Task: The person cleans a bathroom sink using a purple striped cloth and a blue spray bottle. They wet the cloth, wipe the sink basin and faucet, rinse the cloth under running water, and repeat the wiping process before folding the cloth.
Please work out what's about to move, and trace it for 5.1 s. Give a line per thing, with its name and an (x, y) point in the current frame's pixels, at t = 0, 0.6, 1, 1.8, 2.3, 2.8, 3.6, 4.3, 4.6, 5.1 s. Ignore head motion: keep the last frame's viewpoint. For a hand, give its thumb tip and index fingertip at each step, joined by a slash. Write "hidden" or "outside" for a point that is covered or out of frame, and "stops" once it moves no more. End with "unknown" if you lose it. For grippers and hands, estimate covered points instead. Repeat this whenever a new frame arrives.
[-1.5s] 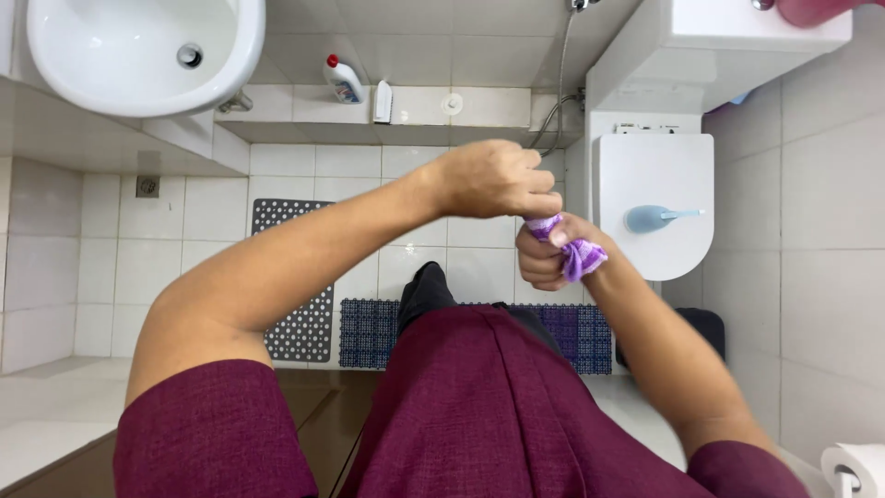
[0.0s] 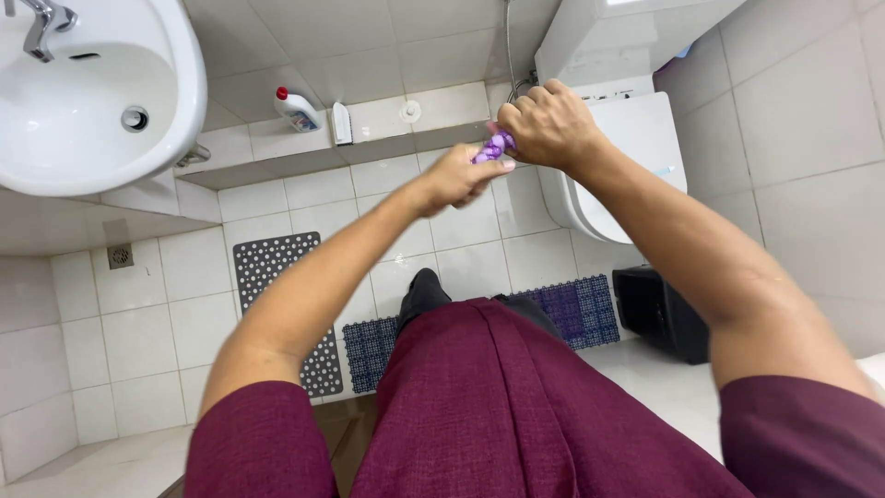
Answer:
purple striped cloth: (495, 147) (487, 77) (491, 169) (502, 128) (487, 111) (491, 131) (519, 263) (498, 162) (496, 149) (572, 196)
left hand: (504, 160)/(475, 177) (493, 94)/(474, 113) (489, 134)/(484, 129) (494, 111)/(487, 159) (474, 99)/(477, 146) (464, 109)/(464, 159) (515, 284)/(502, 238) (474, 133)/(484, 180) (480, 129)/(479, 176) (569, 169)/(573, 162)
right hand: (490, 126)/(525, 128) (511, 83)/(513, 71) (492, 178)/(466, 189) (504, 90)/(522, 107) (493, 71)/(507, 94) (488, 124)/(513, 114) (541, 265)/(504, 303) (501, 129)/(518, 149) (500, 115)/(515, 136) (565, 211)/(571, 208)

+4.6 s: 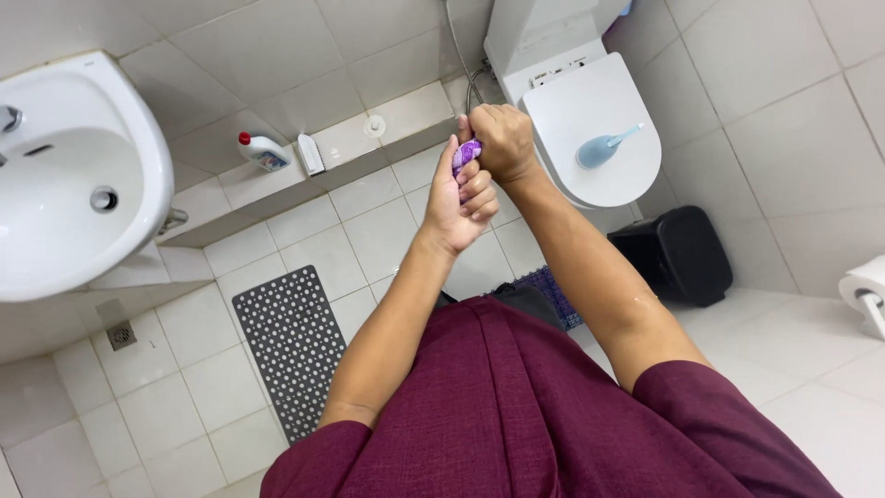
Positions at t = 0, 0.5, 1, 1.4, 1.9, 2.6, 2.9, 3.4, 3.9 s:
purple striped cloth: (467, 152) (551, 179) (674, 216) (719, 214) (719, 162) (712, 149) (718, 167) (695, 190) (716, 172)
left hand: (447, 137)/(458, 182) (543, 154)/(545, 145) (697, 203)/(693, 197) (725, 190)/(721, 192) (730, 147)/(725, 150) (732, 125)/(718, 136) (715, 146)/(703, 169) (714, 169)/(676, 171) (758, 160)/(714, 166)
right hand: (464, 118)/(483, 135) (548, 195)/(553, 190) (693, 223)/(699, 219) (733, 216)/(727, 215) (720, 169)/(718, 173) (744, 159)/(740, 164) (759, 179)/(753, 180) (705, 199)/(711, 212) (717, 176)/(723, 182)

